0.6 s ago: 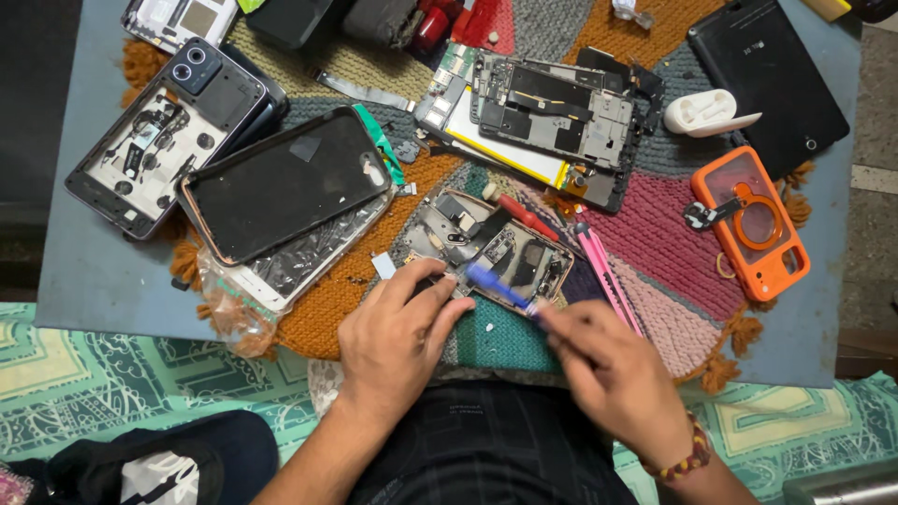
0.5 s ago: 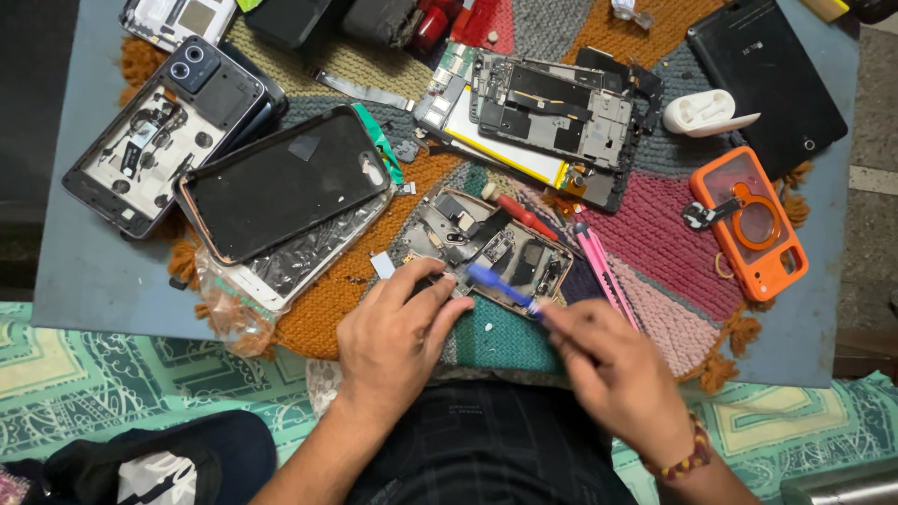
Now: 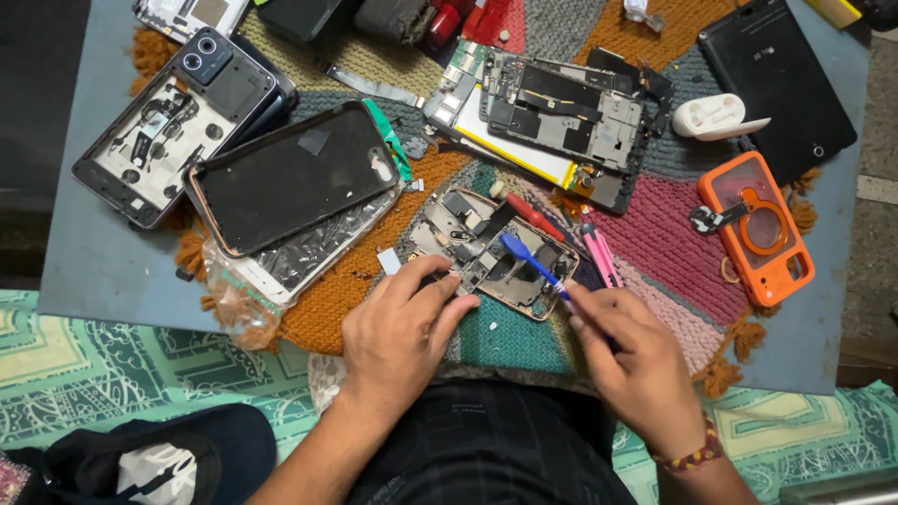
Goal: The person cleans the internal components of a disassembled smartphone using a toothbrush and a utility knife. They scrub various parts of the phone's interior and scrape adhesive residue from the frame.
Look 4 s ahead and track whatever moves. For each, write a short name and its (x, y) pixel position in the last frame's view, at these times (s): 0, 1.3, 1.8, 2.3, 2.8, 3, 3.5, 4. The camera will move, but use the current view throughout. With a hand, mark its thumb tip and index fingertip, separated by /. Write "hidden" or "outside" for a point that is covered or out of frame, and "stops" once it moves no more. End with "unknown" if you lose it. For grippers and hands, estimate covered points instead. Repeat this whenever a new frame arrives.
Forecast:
blue and pink toothbrush: (556, 285) (563, 266) (547, 248) (549, 307) (520, 310) (526, 312) (591, 280) (557, 290)
left hand: (476, 302)/(455, 282) (454, 302)/(464, 278) (448, 296)/(458, 265) (446, 289)/(454, 253) (443, 291)/(446, 235) (444, 293)/(446, 234) (443, 288)/(452, 251) (430, 309)/(435, 289)
right hand: (582, 323)/(572, 286) (564, 309)/(574, 261) (572, 299)/(576, 262) (589, 341)/(566, 302) (576, 339)/(540, 302) (577, 341)/(544, 304) (622, 322)/(610, 281) (639, 328)/(645, 287)

